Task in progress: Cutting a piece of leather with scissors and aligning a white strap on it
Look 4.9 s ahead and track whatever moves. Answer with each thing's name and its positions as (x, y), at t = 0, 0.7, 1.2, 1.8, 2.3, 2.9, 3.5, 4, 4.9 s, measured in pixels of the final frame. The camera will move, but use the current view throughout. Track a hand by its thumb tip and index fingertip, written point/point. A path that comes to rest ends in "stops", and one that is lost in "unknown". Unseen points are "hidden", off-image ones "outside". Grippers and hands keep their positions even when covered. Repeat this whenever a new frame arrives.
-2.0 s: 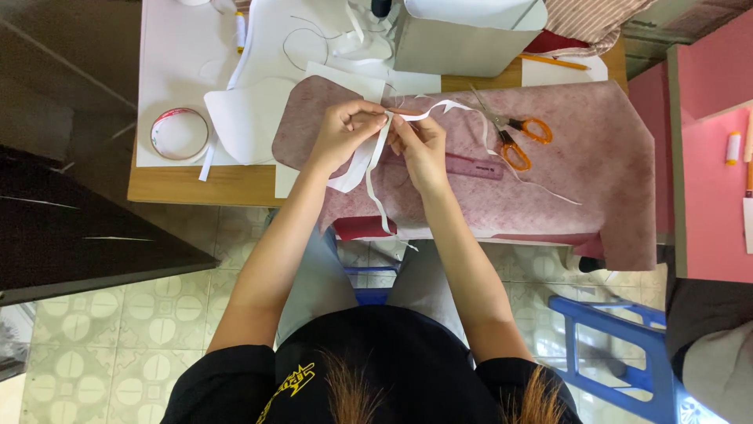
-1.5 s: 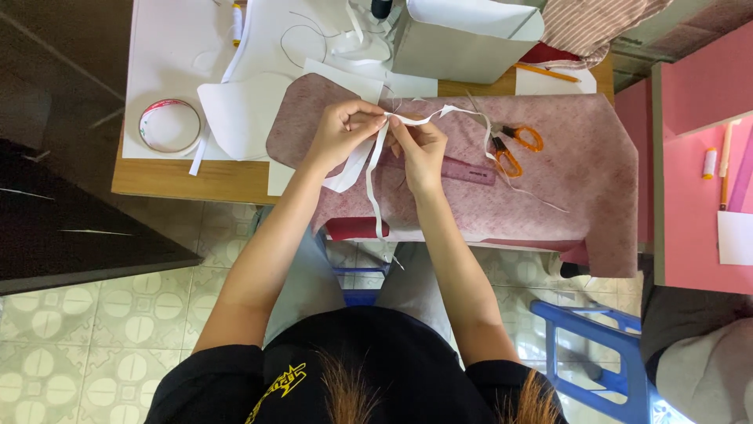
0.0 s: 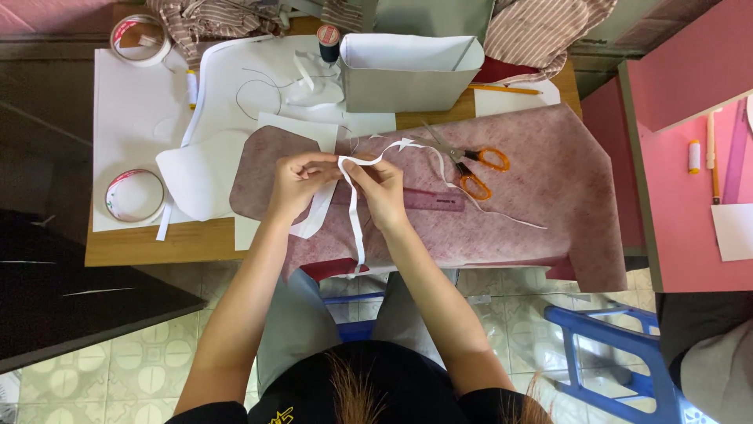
left hand: (344, 174)/(339, 157) (341, 166)/(338, 158) (338, 163)/(338, 157) (335, 161)/(335, 156) (340, 164)/(339, 158) stops

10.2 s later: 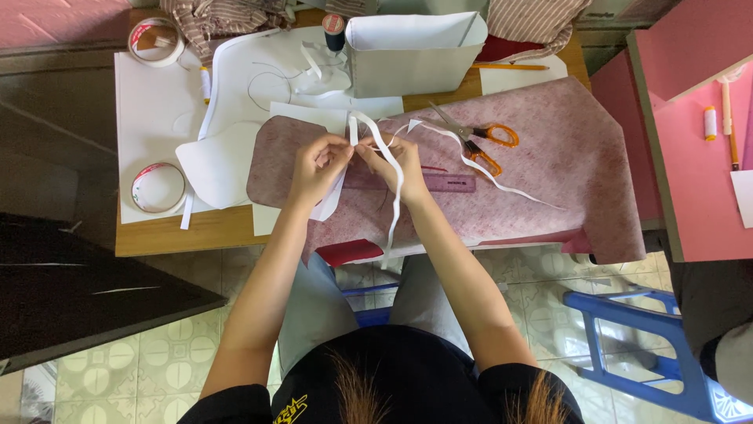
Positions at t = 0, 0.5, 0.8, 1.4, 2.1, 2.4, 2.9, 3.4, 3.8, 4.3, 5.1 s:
long white strap: (354, 141) (342, 158) (339, 155) (339, 153) (346, 149) stops
left hand: (355, 150)/(352, 143) (332, 129)/(331, 131) (277, 72)/(287, 74) outside/(170, 29) (285, 112)/(266, 103) (341, 153)/(345, 147) (348, 157)/(345, 153) stops
right hand: (357, 148)/(357, 144) (345, 163)/(346, 156) (347, 158)/(346, 160) (348, 157)/(347, 158) (350, 154)/(350, 149) stops

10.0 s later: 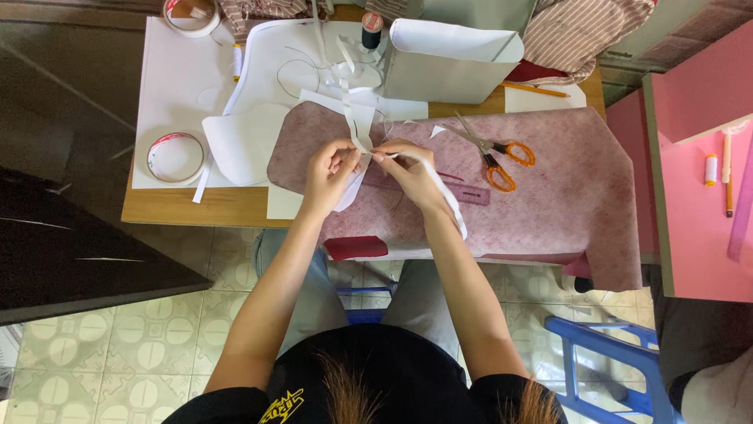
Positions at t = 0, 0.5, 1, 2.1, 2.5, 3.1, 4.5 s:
left hand: (360, 151)/(358, 146) (365, 156)/(365, 147) (356, 151)/(354, 143) (367, 160)/(366, 154) (367, 160)/(368, 152) (374, 161)/(374, 155) (369, 158)/(367, 153)

